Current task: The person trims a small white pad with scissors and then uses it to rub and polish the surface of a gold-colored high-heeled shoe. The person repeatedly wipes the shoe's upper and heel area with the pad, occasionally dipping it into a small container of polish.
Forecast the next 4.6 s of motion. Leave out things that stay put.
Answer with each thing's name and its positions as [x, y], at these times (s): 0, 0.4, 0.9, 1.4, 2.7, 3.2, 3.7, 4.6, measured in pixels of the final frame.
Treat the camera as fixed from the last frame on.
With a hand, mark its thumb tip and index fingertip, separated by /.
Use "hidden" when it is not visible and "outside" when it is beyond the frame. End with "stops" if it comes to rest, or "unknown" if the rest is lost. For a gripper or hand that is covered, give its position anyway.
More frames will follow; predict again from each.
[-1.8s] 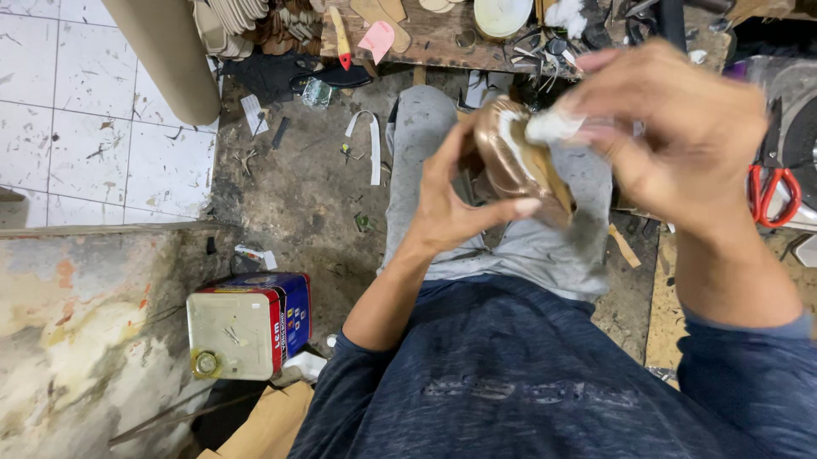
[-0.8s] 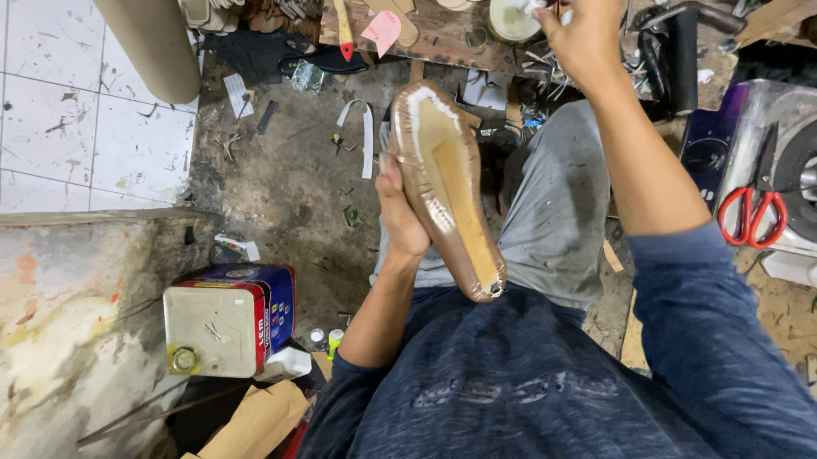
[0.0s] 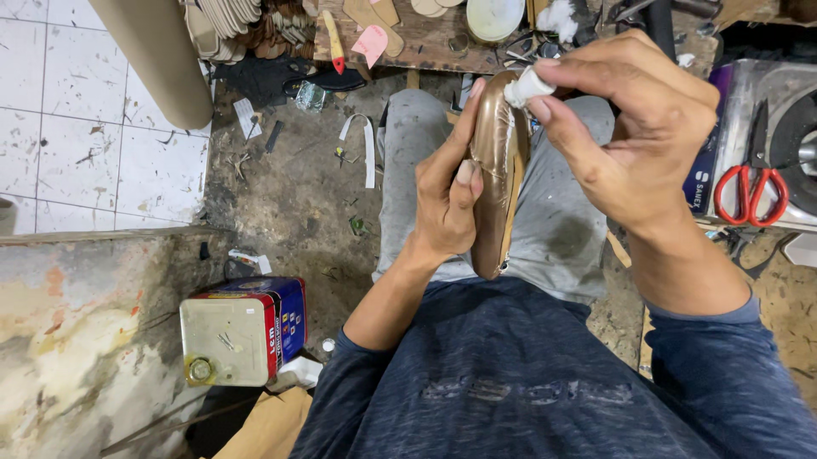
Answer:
small white pad: [526, 88] [518, 115] [497, 156] [495, 168] [525, 252] [549, 249] [628, 147] [589, 121]
gold shoe on a last: [498, 176] [499, 183] [490, 192] [487, 187] [513, 227] [519, 247] [458, 179] [489, 93]
left hand: [465, 170]/[469, 100] [466, 163]/[471, 97] [452, 148]/[471, 96] [451, 130]/[471, 105] [485, 151]/[521, 133] [493, 179]/[537, 171] [409, 173]/[481, 153] [491, 146]/[478, 109]
right hand: [542, 105]/[553, 80] [526, 131]/[538, 105] [504, 170]/[511, 154] [501, 177]/[511, 162] [530, 260]/[539, 253] [568, 249]/[580, 239] [644, 161]/[652, 131] [598, 124]/[597, 108]

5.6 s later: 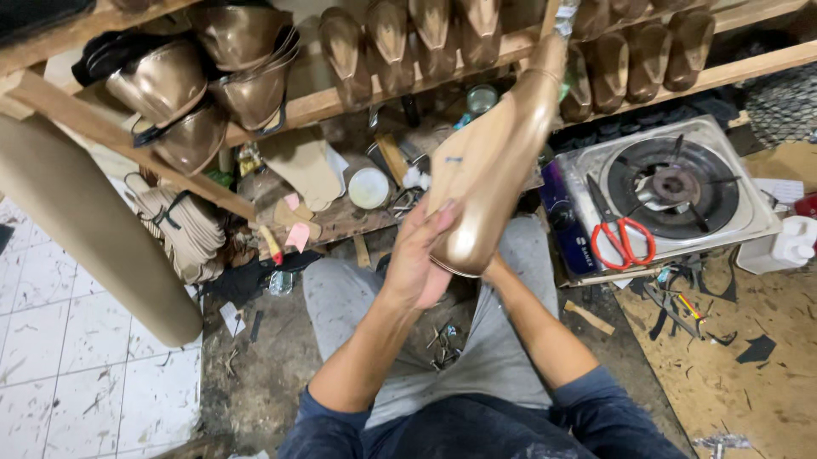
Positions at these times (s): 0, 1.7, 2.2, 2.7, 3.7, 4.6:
small white pad: hidden [453, 235] [453, 237] [459, 228] [424, 216] [429, 228]
gold shoe on a last: hidden hidden hidden outside [334, 215] [354, 212]
right hand: [440, 225]/[439, 212] [451, 232]/[451, 223] [450, 234]/[450, 226] [444, 219]/[444, 209] [436, 223]/[433, 204] [441, 233]/[440, 216]

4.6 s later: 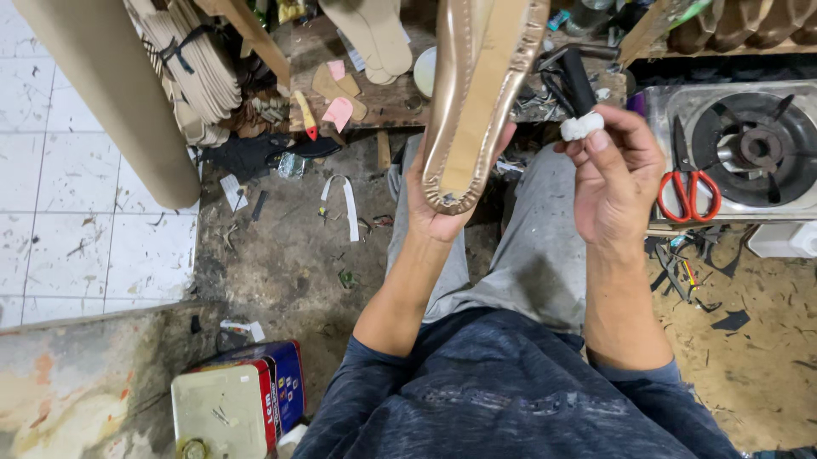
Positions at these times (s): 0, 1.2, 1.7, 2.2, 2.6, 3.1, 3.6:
small white pad: [581, 126] [563, 148] [556, 148] [549, 149] [544, 149] [540, 117] [509, 112]
gold shoe on a last: hidden hidden hidden hidden [541, 19] [351, 120] [352, 125]
left hand: [427, 128]/[471, 104] outside unknown
right hand: [597, 135]/[599, 116] [558, 135]/[558, 123] [559, 131]/[557, 117] [545, 139]/[545, 123] [547, 141]/[546, 126] [556, 124]/[553, 103] [522, 116]/[516, 100]

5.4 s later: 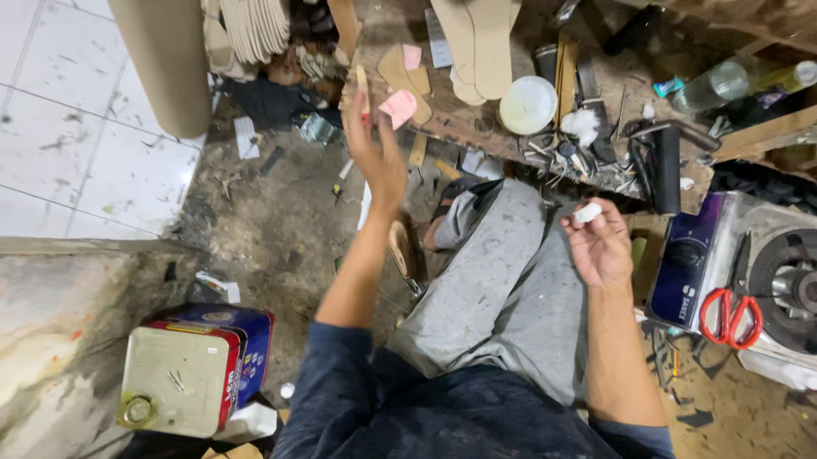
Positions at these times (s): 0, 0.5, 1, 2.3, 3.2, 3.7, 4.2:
small white pad: [587, 213] [573, 209] [587, 214] [597, 230] [633, 282] [652, 245] [563, 350]
gold shoe on a last: hidden hidden hidden [549, 211] [565, 257] [562, 257] [565, 234]
right hand: [599, 216]/[595, 198] [586, 210]/[582, 190] [600, 212]/[598, 192] [608, 234]/[607, 213] [629, 298]/[659, 291] [648, 278]/[660, 266] [574, 355]/[585, 345]

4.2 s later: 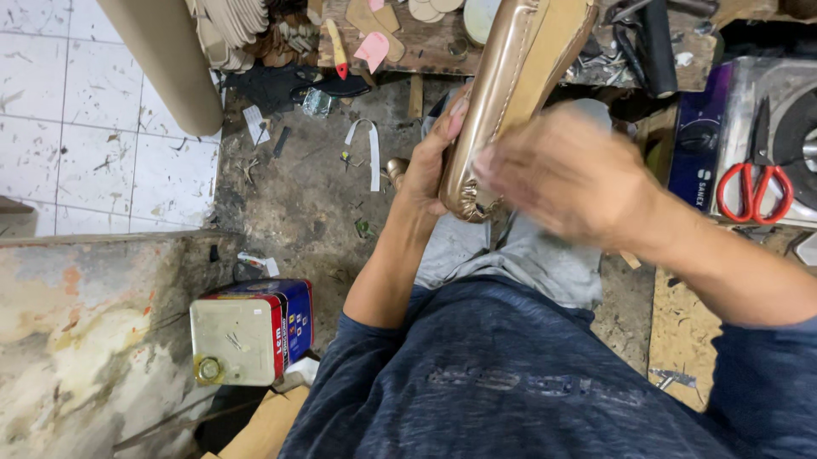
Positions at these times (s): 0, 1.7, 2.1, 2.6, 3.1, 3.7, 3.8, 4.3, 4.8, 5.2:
small white pad: [481, 166] hidden [546, 100] [555, 157] [540, 160] [534, 157] [537, 156] [538, 153] [542, 153] [543, 158]
gold shoe on a last: [511, 96] [439, 125] [502, 99] [535, 112] [527, 112] [525, 115] [520, 123] [511, 142] [516, 160] [510, 159]
left hand: [458, 114]/[493, 80] [424, 173]/[392, 135] [479, 160]/[470, 134] [511, 168]/[504, 138] [508, 159]/[500, 120] [502, 156]/[497, 104] [498, 158]/[496, 103] [503, 179]/[496, 103] [515, 192]/[497, 120] [511, 192]/[493, 123]
right hand: [495, 171]/[496, 152] [558, 1]/outside [555, 108]/[573, 77] [572, 161]/[587, 135] [561, 163]/[565, 138] [555, 166]/[553, 142] [556, 165]/[553, 139] [551, 169]/[551, 145] [560, 165]/[563, 139] [552, 164]/[555, 137]

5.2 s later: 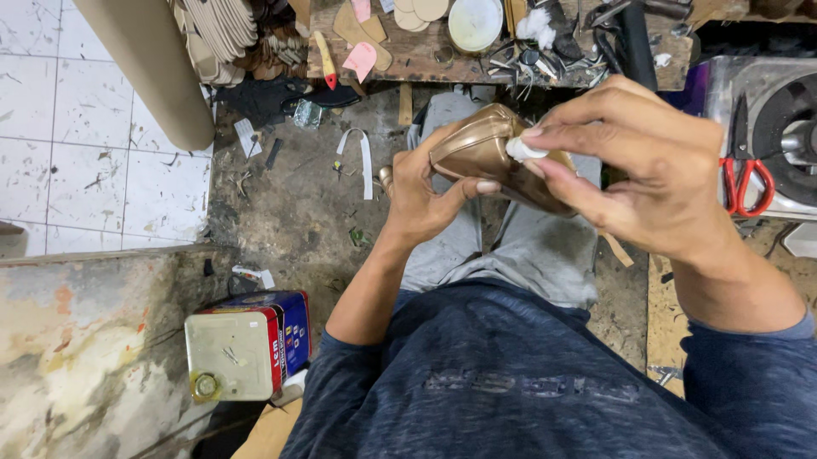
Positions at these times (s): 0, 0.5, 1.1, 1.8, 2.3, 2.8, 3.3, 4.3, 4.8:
small white pad: [523, 149] [524, 148] [521, 144] [512, 147] [516, 11] [486, 23] outside [488, 131] [488, 149]
gold shoe on a last: [495, 156] [491, 154] [498, 134] [490, 156] [465, 157] [422, 151] [440, 138] [466, 135] [460, 130]
left hand: [498, 187]/[478, 122] [492, 187]/[482, 119] [473, 164]/[480, 112] [492, 188]/[472, 125] [397, 130]/[423, 111] [380, 147]/[419, 132] [409, 127]/[419, 103] [441, 137]/[429, 93] [431, 121]/[416, 86]
right hand: [533, 156]/[534, 129] [541, 152]/[541, 129] [540, 145]/[544, 119] [527, 155]/[528, 128] [524, 24]/[527, 5] [488, 31]/[485, 20] [509, 3]/outside [500, 142]/[502, 118] [492, 167]/[495, 147]

